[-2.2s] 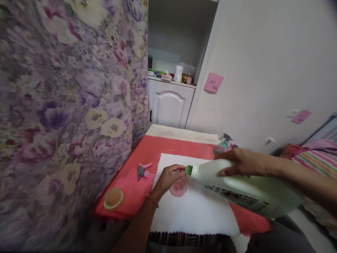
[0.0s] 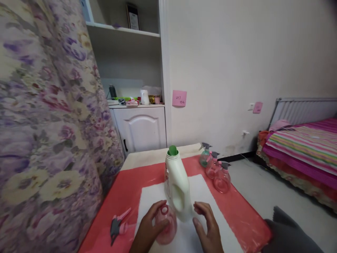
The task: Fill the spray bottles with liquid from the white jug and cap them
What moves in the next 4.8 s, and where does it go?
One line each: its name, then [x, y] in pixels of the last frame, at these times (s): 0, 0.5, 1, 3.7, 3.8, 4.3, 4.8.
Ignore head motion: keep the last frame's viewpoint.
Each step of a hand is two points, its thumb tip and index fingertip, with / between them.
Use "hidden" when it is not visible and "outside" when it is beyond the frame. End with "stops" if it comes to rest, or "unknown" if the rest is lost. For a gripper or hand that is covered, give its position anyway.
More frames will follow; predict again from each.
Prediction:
grey and pink trigger spray head: [117, 227] [115, 228] [116, 228] [112, 212] [119, 209] [129, 205] [152, 200]
left hand: [167, 219]/[166, 203] [134, 221]/[135, 217] [123, 231]/[125, 222] [124, 219]/[124, 213] [130, 217]/[128, 212] [141, 215]/[136, 208] [159, 215]/[154, 203]
right hand: [194, 219]/[193, 205] [168, 244]/[175, 213] [168, 238]/[174, 214] [168, 236]/[173, 215] [168, 236]/[173, 215] [169, 235]/[174, 214] [168, 239]/[172, 214]

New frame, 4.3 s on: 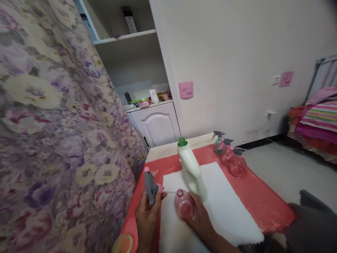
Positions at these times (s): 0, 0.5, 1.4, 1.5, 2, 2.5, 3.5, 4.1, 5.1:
grey and pink trigger spray head: [151, 186] [168, 182] [175, 190] [175, 189] [175, 187] [177, 190] [178, 189] stops
left hand: [159, 193]/[156, 188] [173, 193]/[168, 184] [179, 198]/[178, 193] [178, 198]/[178, 193] [179, 197]/[178, 194] [178, 200]/[179, 192] [175, 199]/[177, 189] [180, 196]/[180, 191] [180, 196]/[180, 198]
right hand: [186, 210]/[189, 194] [185, 212]/[187, 194] [184, 215]/[187, 194] [184, 216]/[188, 195] [185, 216]/[188, 196] [184, 215]/[188, 195] [179, 198]/[179, 192] [179, 201]/[180, 192] [183, 211]/[185, 190]

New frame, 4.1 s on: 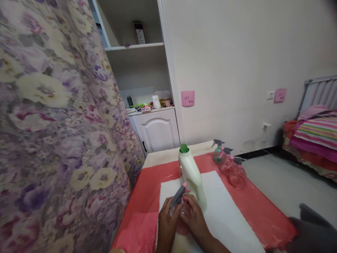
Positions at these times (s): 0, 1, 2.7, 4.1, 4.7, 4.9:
left hand: [181, 204]/[181, 200] [181, 205]/[181, 207] [184, 202]/[181, 197] [184, 203]/[184, 199] stops
right hand: [180, 211]/[181, 200] [183, 222]/[186, 199] unknown

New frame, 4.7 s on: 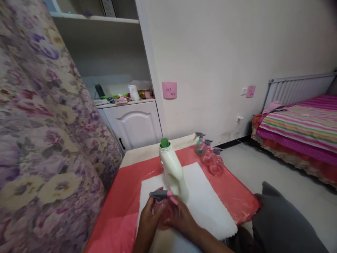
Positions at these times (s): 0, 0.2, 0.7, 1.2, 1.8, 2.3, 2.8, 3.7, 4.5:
left hand: [164, 201]/[163, 196] [164, 201]/[163, 199] [164, 203]/[165, 194] [164, 202]/[165, 197] [164, 202]/[166, 198] [164, 203]/[165, 199] [167, 210]/[166, 196] outside outside/[94, 252]
right hand: [160, 227]/[164, 197] [160, 226]/[165, 197] [165, 226]/[166, 196] [164, 227]/[165, 198] [164, 226]/[166, 198] [164, 225]/[166, 198] [165, 226]/[167, 197] [166, 232]/[170, 201] [167, 231]/[170, 201]

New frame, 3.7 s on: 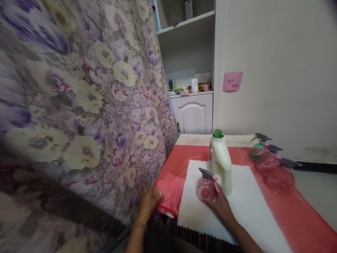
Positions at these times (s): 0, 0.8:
round jug cap with pale green rim: [156, 193] [167, 190]
left hand: [158, 194]/[156, 183] [167, 191]/[162, 180]

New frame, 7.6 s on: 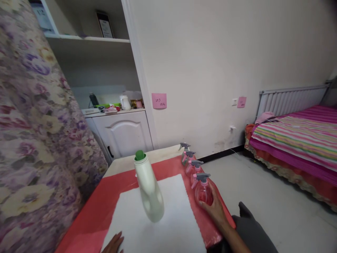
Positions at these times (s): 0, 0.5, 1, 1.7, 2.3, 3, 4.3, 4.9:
right hand: [201, 200]/[209, 183] [202, 200]/[209, 183] [202, 201]/[210, 182] [172, 241]/[171, 222] [173, 247]/[177, 223] [175, 247]/[177, 224] [176, 243]/[178, 225] [174, 242]/[176, 225]

